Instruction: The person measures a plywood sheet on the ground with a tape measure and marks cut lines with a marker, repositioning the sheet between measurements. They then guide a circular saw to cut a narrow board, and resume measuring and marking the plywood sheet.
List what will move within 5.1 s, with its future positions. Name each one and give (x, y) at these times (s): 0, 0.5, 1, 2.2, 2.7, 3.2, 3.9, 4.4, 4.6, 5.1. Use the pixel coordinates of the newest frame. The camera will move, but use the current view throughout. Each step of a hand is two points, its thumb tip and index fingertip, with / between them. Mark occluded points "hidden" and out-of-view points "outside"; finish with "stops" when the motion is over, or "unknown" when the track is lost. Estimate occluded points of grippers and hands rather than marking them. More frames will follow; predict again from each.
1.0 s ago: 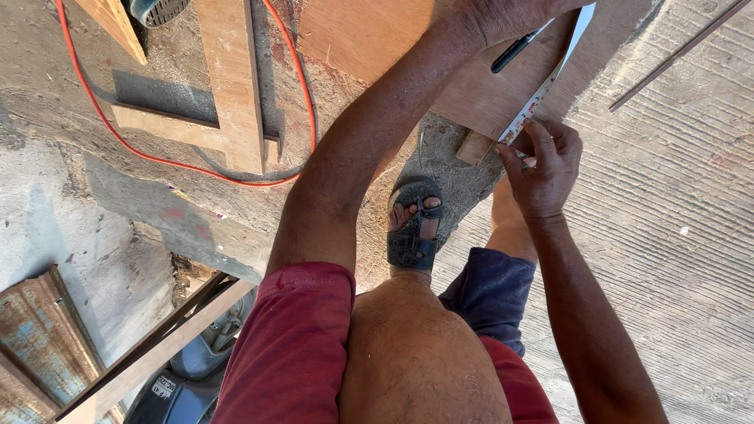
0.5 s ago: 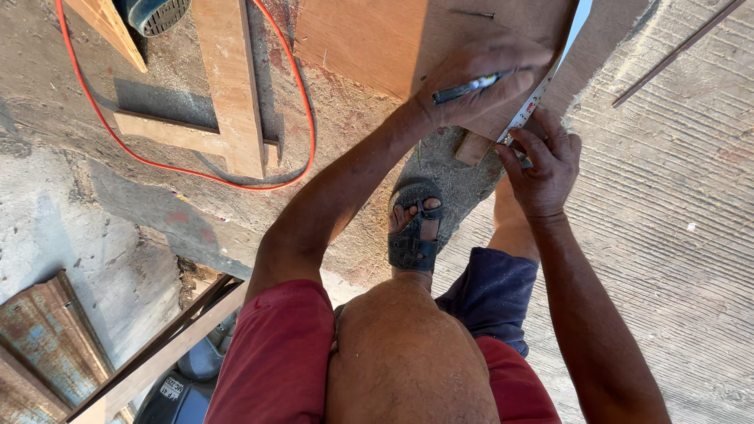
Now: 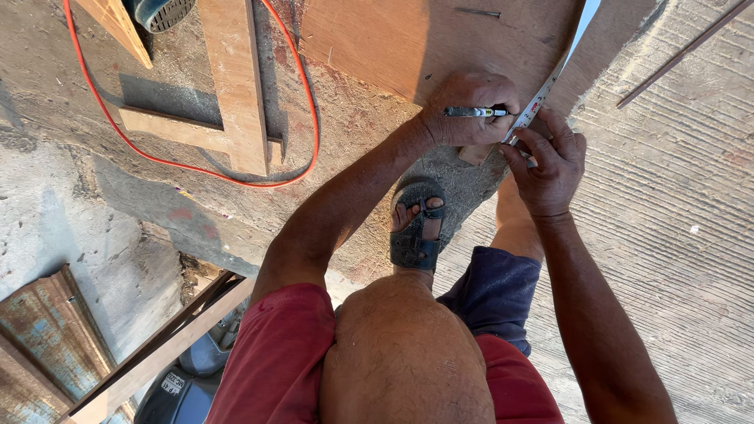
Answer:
black marker pen: (477, 112) (478, 114) (478, 114) (475, 118) (475, 119) (475, 118) (477, 118) (476, 117) (468, 97) (440, 121)
blue tape measure: (557, 72) (558, 72) (559, 71) (559, 72) (559, 72) (559, 71) (559, 71) (559, 68) (560, 69) (584, 45)
left hand: (509, 118)/(507, 109) (512, 119)/(508, 111) (512, 118)/(508, 112) (506, 117)/(501, 113) (507, 118)/(501, 113) (506, 116)/(502, 111) (509, 119)/(503, 114) (507, 117)/(502, 111) (517, 89)/(521, 74) (467, 103)/(471, 82)
right hand: (498, 151)/(519, 134) (496, 152)/(517, 135) (495, 151)/(517, 134) (495, 152)/(518, 136) (495, 152)/(517, 135) (497, 152)/(518, 134) (495, 152)/(517, 135) (496, 151)/(517, 134) (500, 149)/(516, 135) (557, 112)/(556, 113)

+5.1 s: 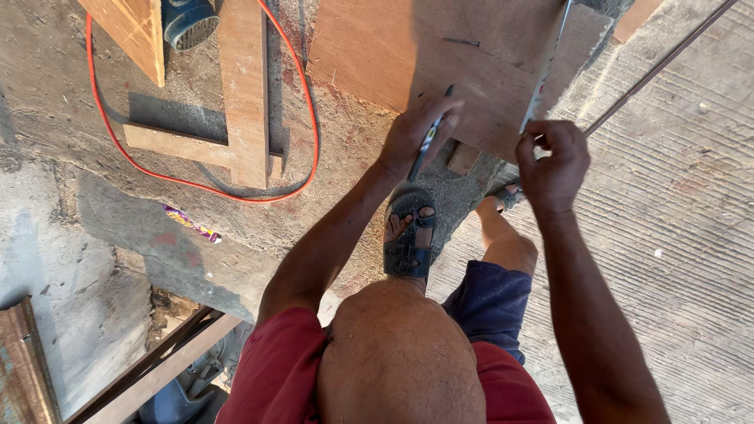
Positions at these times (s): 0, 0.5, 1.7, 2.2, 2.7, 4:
black marker pen: (430, 134) (359, 211) (356, 200) stops
blue tape measure: (547, 66) outside outside stops
left hand: (452, 121)/(455, 103) (364, 197)/(366, 186) outside unknown
right hand: (528, 130)/(528, 130) (570, 4)/outside (534, 120)/(572, 91) (524, 152)/(548, 129) (518, 138)/(519, 139) (522, 133)/(523, 131)

